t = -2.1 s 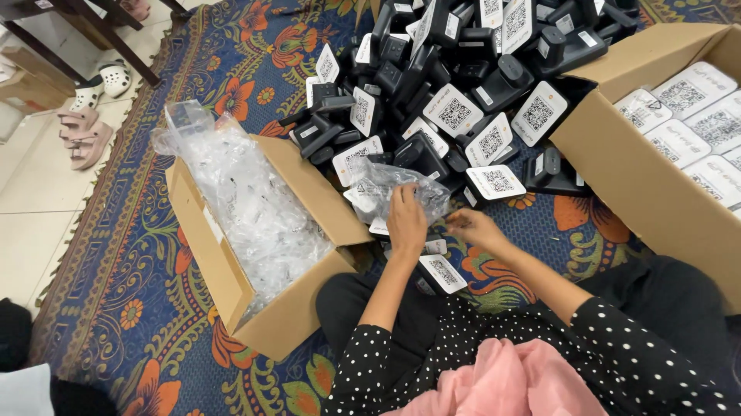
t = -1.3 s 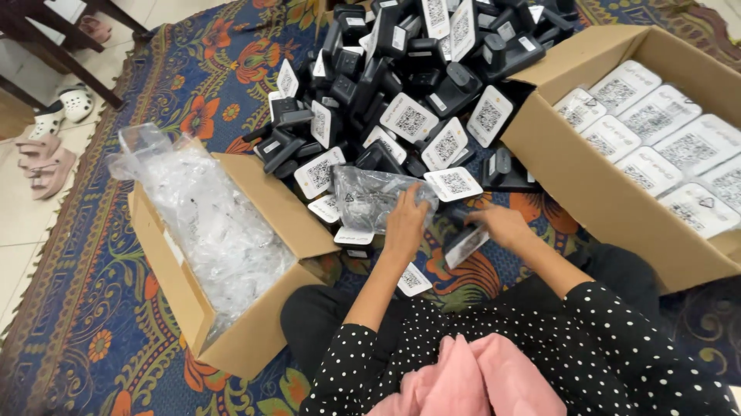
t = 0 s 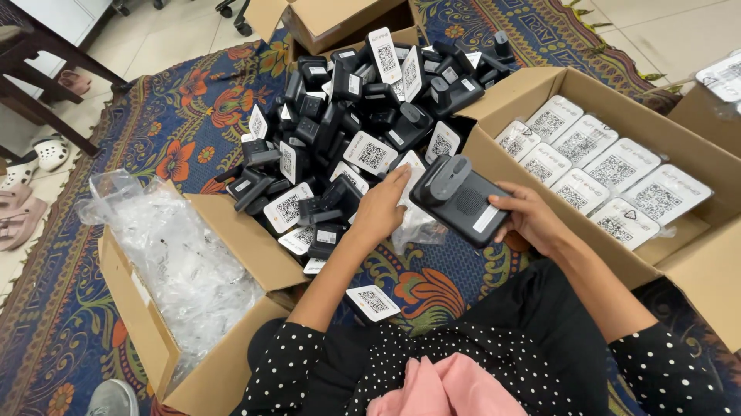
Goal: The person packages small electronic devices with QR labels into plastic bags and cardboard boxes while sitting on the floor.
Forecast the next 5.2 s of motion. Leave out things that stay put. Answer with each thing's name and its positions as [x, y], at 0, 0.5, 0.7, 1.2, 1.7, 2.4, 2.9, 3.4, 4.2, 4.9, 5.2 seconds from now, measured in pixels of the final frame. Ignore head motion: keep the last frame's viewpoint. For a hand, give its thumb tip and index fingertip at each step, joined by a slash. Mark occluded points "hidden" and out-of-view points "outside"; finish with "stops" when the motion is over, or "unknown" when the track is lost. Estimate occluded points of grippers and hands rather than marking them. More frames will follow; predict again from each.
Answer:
black device with white QR face: [462, 201] [449, 229] [455, 210] [447, 217] [444, 226] [426, 179] [432, 173] [437, 165] [395, 232] [422, 261] [419, 259]
clear plastic bag: [416, 217] [410, 199] [395, 186] [384, 188] [378, 190] [417, 155] [427, 147] [443, 165] [403, 232] [419, 255] [417, 253]
left hand: [400, 209]/[407, 172] [399, 210]/[420, 181] [402, 217]/[420, 181] [398, 216]/[421, 172] [408, 232]/[428, 187] [420, 230]/[404, 213] [406, 217]/[401, 215] [424, 242]/[426, 229] [458, 217]/[453, 222] [398, 240]/[407, 242] [390, 241]/[391, 245]
right hand: [495, 197]/[480, 191] [474, 216]/[464, 218] [480, 204]/[469, 206] [467, 210]/[461, 211] [453, 218]/[455, 216] [460, 204]/[452, 205] [456, 198]/[444, 198] [461, 191]/[454, 190] [445, 242]/[448, 222] [430, 248]/[429, 236] [433, 262]/[435, 225]

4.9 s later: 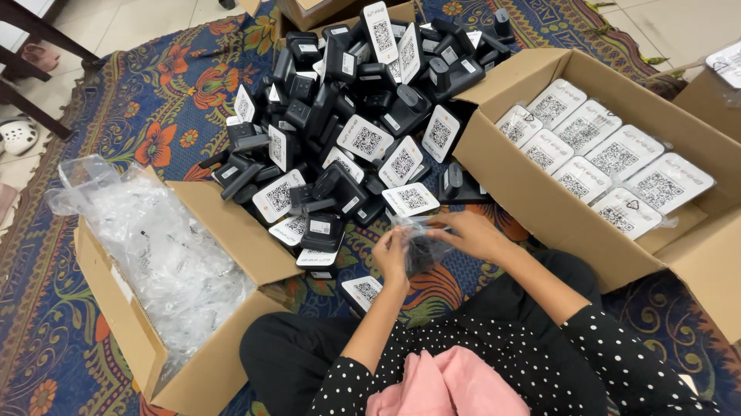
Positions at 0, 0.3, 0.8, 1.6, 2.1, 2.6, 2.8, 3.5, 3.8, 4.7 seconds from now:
black device with white QR face: [421, 250] [418, 248] [408, 247] [404, 251] [483, 192] [615, 174] [621, 154] [582, 83] [573, 90] [541, 87]
clear plastic bag: [419, 244] [417, 242] [404, 246] [403, 252] [483, 192] [615, 172] [621, 152] [585, 81] [576, 88] [543, 87]
left hand: [397, 228]/[406, 229] [389, 229]/[390, 233] [412, 263]/[414, 255] [399, 259]/[407, 260] [472, 219]/[474, 211] [578, 188]/[559, 168] [585, 166]/[564, 151] [556, 113]/[558, 78] [552, 128]/[541, 91] [340, 178]/[329, 152]
right hand: [432, 238]/[430, 224] [434, 252]/[436, 213] [429, 243]/[427, 235] [417, 245]/[423, 259] [503, 219]/[491, 213] [598, 194]/[594, 170] [605, 177]/[604, 158] [559, 115]/[580, 113] [551, 126]/[572, 122] [371, 160]/[382, 127]

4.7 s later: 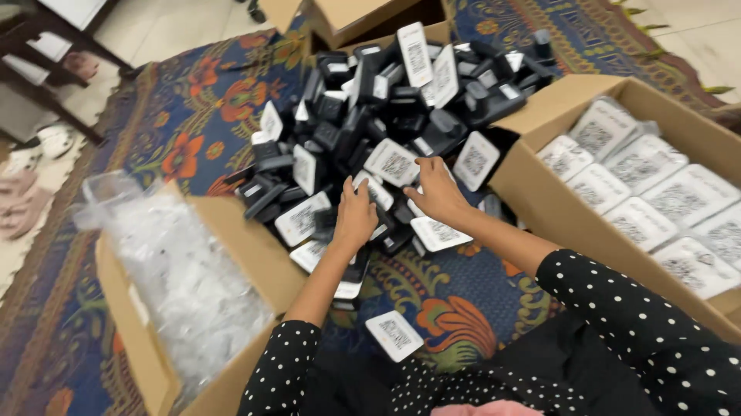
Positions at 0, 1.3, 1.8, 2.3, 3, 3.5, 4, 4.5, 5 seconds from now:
clear plastic bag: hidden hidden [358, 215] [378, 250] [385, 256] [375, 233] [381, 240] [384, 235] [376, 235]
left hand: [373, 206]/[363, 179] [251, 267]/[255, 263] [357, 268]/[355, 256] [349, 262]/[353, 250] [349, 252]/[348, 239] [335, 247]/[352, 236] [324, 248]/[338, 244] [336, 245]/[328, 227] [323, 250]/[316, 232]
right hand: [406, 191]/[420, 159] [283, 305]/[273, 277] [373, 267]/[376, 227] [399, 243]/[412, 214] [401, 246]/[401, 233] [401, 234]/[404, 224] [418, 206]/[423, 204] [431, 182]/[430, 181] [407, 215]/[419, 200]

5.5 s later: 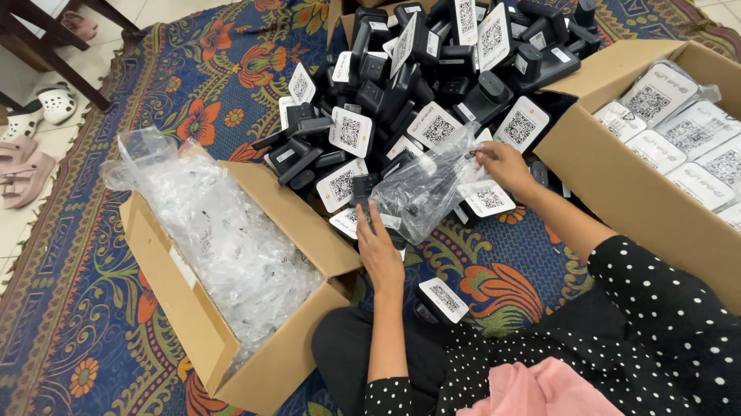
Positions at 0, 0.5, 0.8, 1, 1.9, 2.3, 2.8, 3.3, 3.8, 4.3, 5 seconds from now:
black device with white QR face: [441, 302] [441, 302] [441, 302] [442, 305] [494, 295] [549, 272] [547, 249] [547, 257] [548, 241] [593, 295] [547, 273]
black device with white QR face: [486, 198] [476, 198] [467, 203] [486, 201] stops
clear plastic bag: [425, 187] [417, 198] [420, 210] [427, 218] [443, 217] [479, 215] [472, 203] [489, 195] [498, 227] [544, 286] [516, 260]
left hand: [381, 242]/[368, 203] [402, 234]/[405, 223] [403, 235]/[403, 226] [403, 237]/[403, 227] [436, 248]/[442, 239] [484, 225]/[480, 221] [505, 229]/[508, 219] [520, 250]/[536, 233] [551, 286]/[562, 273] [545, 252]/[548, 246] [545, 248]/[544, 238]
right hand: [477, 156]/[473, 154] [471, 190]/[473, 176] [443, 281]/[425, 271] [440, 295]/[414, 297] [504, 292]/[493, 287] [543, 283]/[534, 274] [547, 257]/[532, 249] [543, 257]/[532, 250] [543, 267]/[533, 251] [543, 257]/[524, 255] [506, 253]/[502, 250]

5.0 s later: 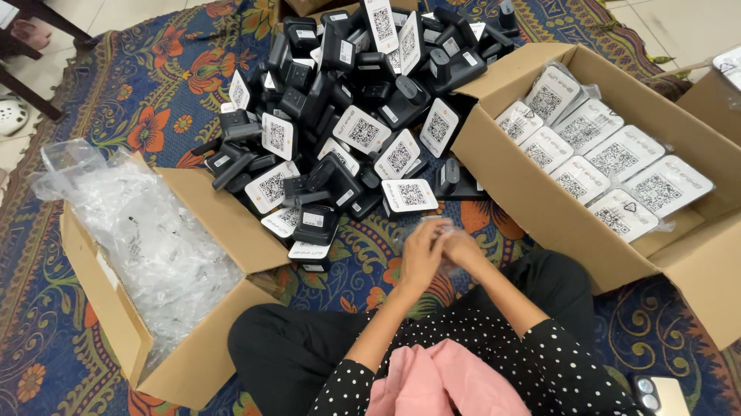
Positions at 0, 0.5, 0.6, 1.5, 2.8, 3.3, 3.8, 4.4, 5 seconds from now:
black device with white QR face: [441, 254] [428, 233] [422, 232] [430, 203] [415, 198] [402, 240] [390, 232] [404, 257] [402, 262]
clear plastic bag: [438, 246] [437, 236] [430, 234] [427, 193] [413, 199] [411, 240] [391, 232] [403, 249] [400, 256]
left hand: [446, 233]/[447, 224] [396, 233]/[399, 241] [384, 220]/[391, 226] [428, 217]/[409, 218] [486, 243]/[496, 225] [448, 237]/[453, 222] [415, 262]/[378, 229] [385, 230]/[392, 229] [389, 231]/[382, 219]
right hand: [437, 241]/[436, 238] [443, 232]/[451, 232] [443, 236]/[442, 223] [455, 231]/[453, 216] [442, 228]/[451, 208] [436, 235]/[434, 224] [414, 215]/[409, 210] [416, 229]/[410, 211] [405, 259]/[402, 237]

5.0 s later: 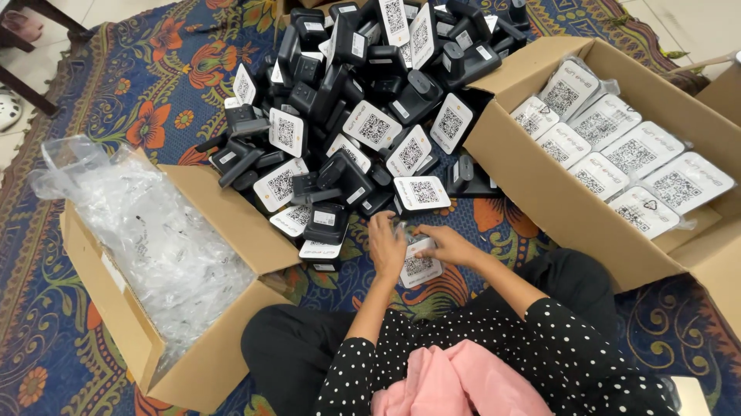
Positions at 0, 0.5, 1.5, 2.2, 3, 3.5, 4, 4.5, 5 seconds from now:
black device with white QR face: [419, 262] [424, 258] [671, 98] [659, 100] [607, 107] stops
clear plastic bag: [417, 257] [424, 255] [678, 94] [664, 96] [609, 105] stops
clear plastic bag: hidden hidden hidden hidden hidden [244, 261] [250, 257] [374, 230] [369, 210]
left hand: [400, 230]/[393, 217] [428, 228]/[414, 231] [570, 126]/[573, 114] [599, 151]/[606, 137] [300, 170]/[287, 151] [240, 251]/[236, 254] [234, 246]/[233, 245] [326, 207]/[337, 210] [311, 217]/[326, 214]
right hand: [417, 258]/[413, 235] [421, 245]/[424, 219] [648, 133]/[695, 95] [623, 142]/[667, 103] [392, 179]/[393, 136] [269, 280]/[245, 260] [263, 280]/[250, 251] [381, 222]/[384, 210] [438, 191]/[428, 203]

